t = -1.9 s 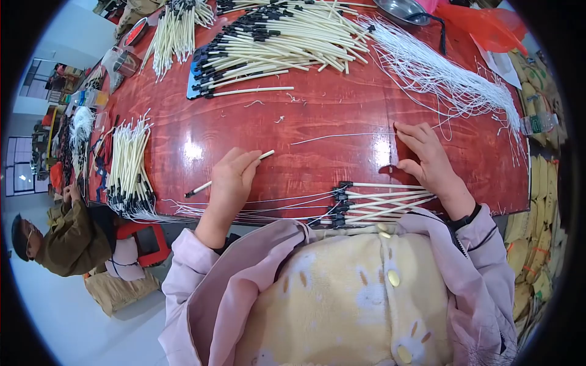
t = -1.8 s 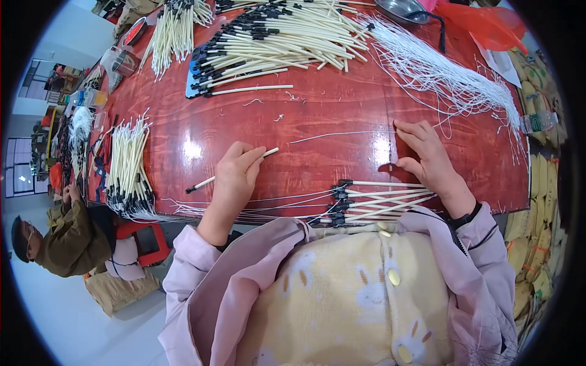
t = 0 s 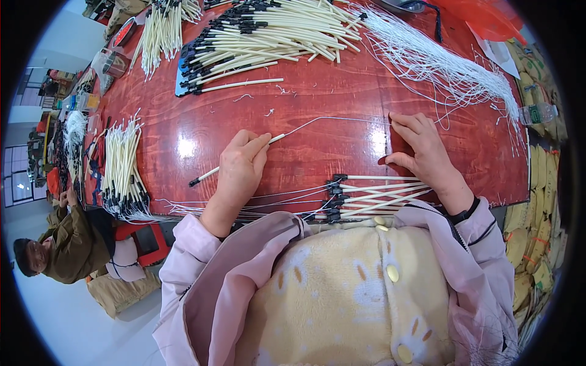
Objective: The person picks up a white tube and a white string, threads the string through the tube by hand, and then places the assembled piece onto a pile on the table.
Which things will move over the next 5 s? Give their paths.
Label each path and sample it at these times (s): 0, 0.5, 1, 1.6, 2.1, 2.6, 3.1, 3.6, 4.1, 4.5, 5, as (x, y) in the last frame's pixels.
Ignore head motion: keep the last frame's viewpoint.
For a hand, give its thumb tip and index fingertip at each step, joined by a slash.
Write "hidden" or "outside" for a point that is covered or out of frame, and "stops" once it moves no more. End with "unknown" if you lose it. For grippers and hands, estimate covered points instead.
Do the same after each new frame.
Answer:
white tube with black tip: (236, 161) (241, 150) (248, 145) (253, 147) (321, 128) (330, 122) (341, 130) (383, 176) stops
white string: (343, 118) (343, 111) (343, 113) (349, 130) (421, 121) (438, 124) (267, 134) (258, 195) hidden hidden hidden
white string: hidden hidden hidden hidden hidden hidden hidden hidden (392, 103) (398, 108) (368, 128)
white string: hidden hidden hidden hidden hidden hidden hidden hidden hidden (411, 86) (361, 107)
left hand: (265, 146)/(268, 135) (272, 141)/(275, 129) (277, 134)/(300, 112) (287, 141)/(297, 130) (358, 131)/(361, 121) (282, 128)/(268, 123) (227, 137)/(222, 136) (185, 181)/(177, 173) (377, 97)/(381, 91) (380, 84)/(381, 78) (332, 141)/(327, 137)

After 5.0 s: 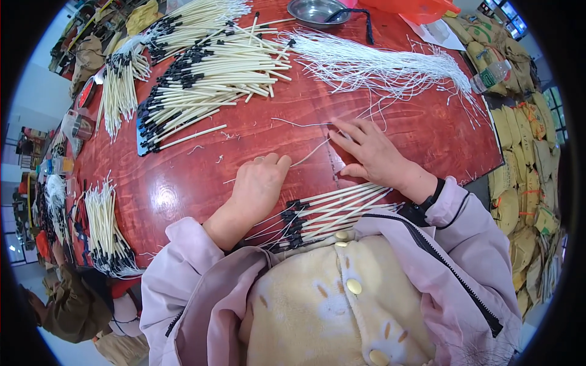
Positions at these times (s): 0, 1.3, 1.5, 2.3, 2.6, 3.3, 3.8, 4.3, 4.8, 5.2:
white tube with black tip: (189, 138) (186, 151) (175, 205) (190, 215) (199, 202) (268, 172) (317, 176) (334, 192) stops
white string: (313, 151) (291, 159) (288, 159) (284, 159) (287, 157) (357, 105) (203, 213) (259, 225) hidden hidden
white string: (309, 125) (309, 125) (309, 125) (309, 125) (309, 125) (309, 125) (309, 125) (306, 154) (292, 156) (278, 158)
left hand: (282, 171)/(277, 169) (208, 142)/(205, 136) (193, 187)/(192, 183) (209, 199)/(207, 194) (222, 188)/(222, 184) (231, 194)/(220, 194) (125, 247)/(120, 246) (262, 152)/(260, 142) (232, 170)/(229, 169) (225, 180)/(223, 180)
right hand: (342, 172)/(335, 130) (345, 172)/(338, 137) (343, 171)/(336, 137) (340, 175)/(335, 139) (339, 177)/(335, 139) (313, 170)/(309, 154) (369, 169)/(375, 163) (362, 178)/(351, 142) (352, 187)/(344, 136) (348, 185)/(338, 130)

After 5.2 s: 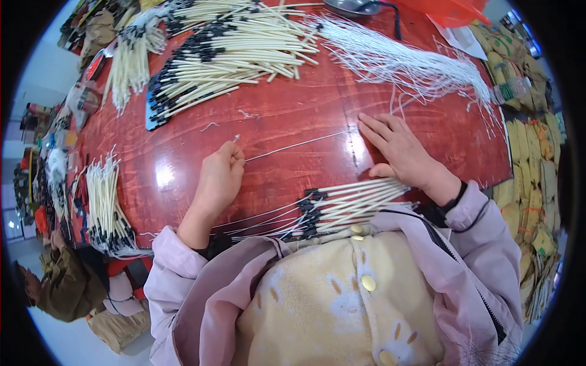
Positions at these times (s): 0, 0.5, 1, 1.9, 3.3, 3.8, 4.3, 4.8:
white tube with black tip: hidden (204, 99) (204, 123) (204, 197) (327, 161) (359, 184) hidden hidden
white string: (302, 143) (306, 145) (304, 146) (304, 144) (202, 192) hidden hidden hidden
white string: hidden hidden hidden hidden (400, 101) (397, 111) (405, 115) (402, 115)
left hand: (240, 161)/(238, 160) (232, 116)/(223, 108) (221, 111)/(221, 106) (223, 182)/(221, 179) (132, 215)/(129, 216) (324, 130)/(325, 120) (384, 139)/(389, 131) (379, 141)/(385, 131)
right hand: (368, 179)/(363, 122) (374, 178)/(367, 126) (370, 176)/(368, 125) (362, 179)/(367, 124) (384, 162)/(392, 156) (394, 151)/(396, 130) (394, 170)/(400, 142) (392, 172)/(399, 137)

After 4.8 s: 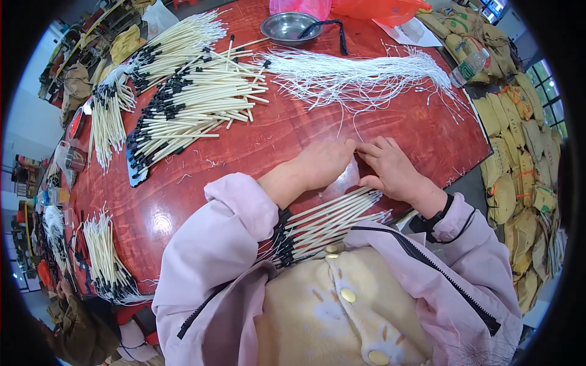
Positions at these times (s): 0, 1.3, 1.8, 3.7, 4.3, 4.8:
white tube with black tip: hidden hidden hidden (187, 232) (189, 226) (255, 172)
white string: (356, 131) (280, 177) (269, 184) (260, 179) (261, 177) (347, 138)
left hand: (342, 160)/(346, 150) (232, 198)/(227, 203) (223, 206)/(220, 211) (201, 215)/(201, 210) (205, 208)/(205, 205) (295, 171)/(291, 165)
right hand: (358, 188)/(360, 152) (340, 196)/(328, 140) (343, 208)/(325, 155) (333, 208)/(326, 152) (333, 205)/(326, 152) (319, 199)/(302, 147)

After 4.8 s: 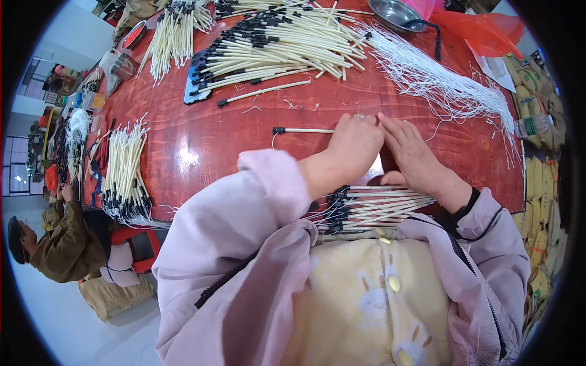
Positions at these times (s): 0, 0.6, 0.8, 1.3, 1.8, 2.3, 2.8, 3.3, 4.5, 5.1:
white tube with black tip: (324, 131) (330, 147) (360, 164) (389, 189) hidden hidden hidden hidden hidden hidden
white tube with black tip: (264, 91) (264, 91) (264, 91) (264, 91) (264, 91) (264, 91) (264, 91) (262, 94) (238, 176) (256, 163)
white string: (432, 134) (268, 145) (249, 165) hidden hidden hidden hidden hidden hidden hidden
white string: hidden hidden hidden (436, 116) (443, 138) (382, 139) (355, 148) (356, 148) hidden (363, 146)
left hand: (370, 144)/(368, 137) (248, 143)/(241, 141) (170, 169)/(165, 167) (292, 137)/(291, 113) (418, 137)/(420, 134) (328, 122)/(322, 123) (282, 140)/(268, 140) (284, 89)/(283, 82) (263, 166)/(262, 162) (285, 155)/(286, 151)
right hand: (381, 180)/(384, 125) (380, 148)/(380, 145) (415, 168)/(421, 166) (432, 150)/(441, 122) (425, 177)/(430, 157) (429, 177)/(432, 157) (425, 167)/(429, 146) (426, 166)/(430, 147) unknown

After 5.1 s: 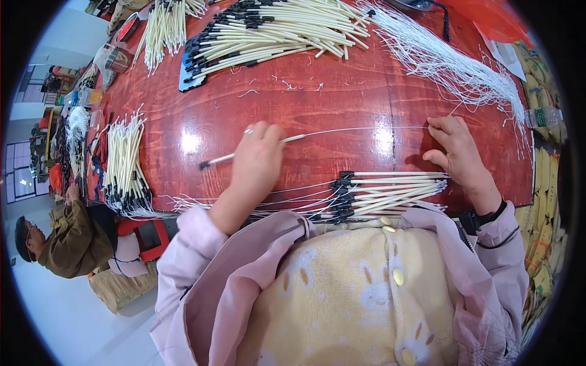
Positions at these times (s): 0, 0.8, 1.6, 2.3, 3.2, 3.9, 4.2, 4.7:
white tube with black tip: (252, 150) (316, 125) (392, 169) stops
white string: (364, 128) (418, 98) (292, 188) hidden hidden hidden hidden hidden
white string: hidden hidden (430, 99) (418, 93) (409, 118) (402, 119) (402, 114) (368, 119)
left hand: (281, 141)/(282, 137) (264, 139)/(256, 137) (265, 129)/(259, 113) (404, 121)/(408, 113) (386, 117)/(390, 105) (386, 127)/(385, 117) (379, 114)/(381, 108) (326, 130)/(328, 125)
right hand: (423, 160)/(432, 126) (362, 129)/(364, 125) (432, 142)/(438, 116) (423, 166)/(432, 127) (422, 153)/(432, 114) (423, 149)/(432, 112) (422, 147)/(432, 109) (401, 155)/(407, 100)

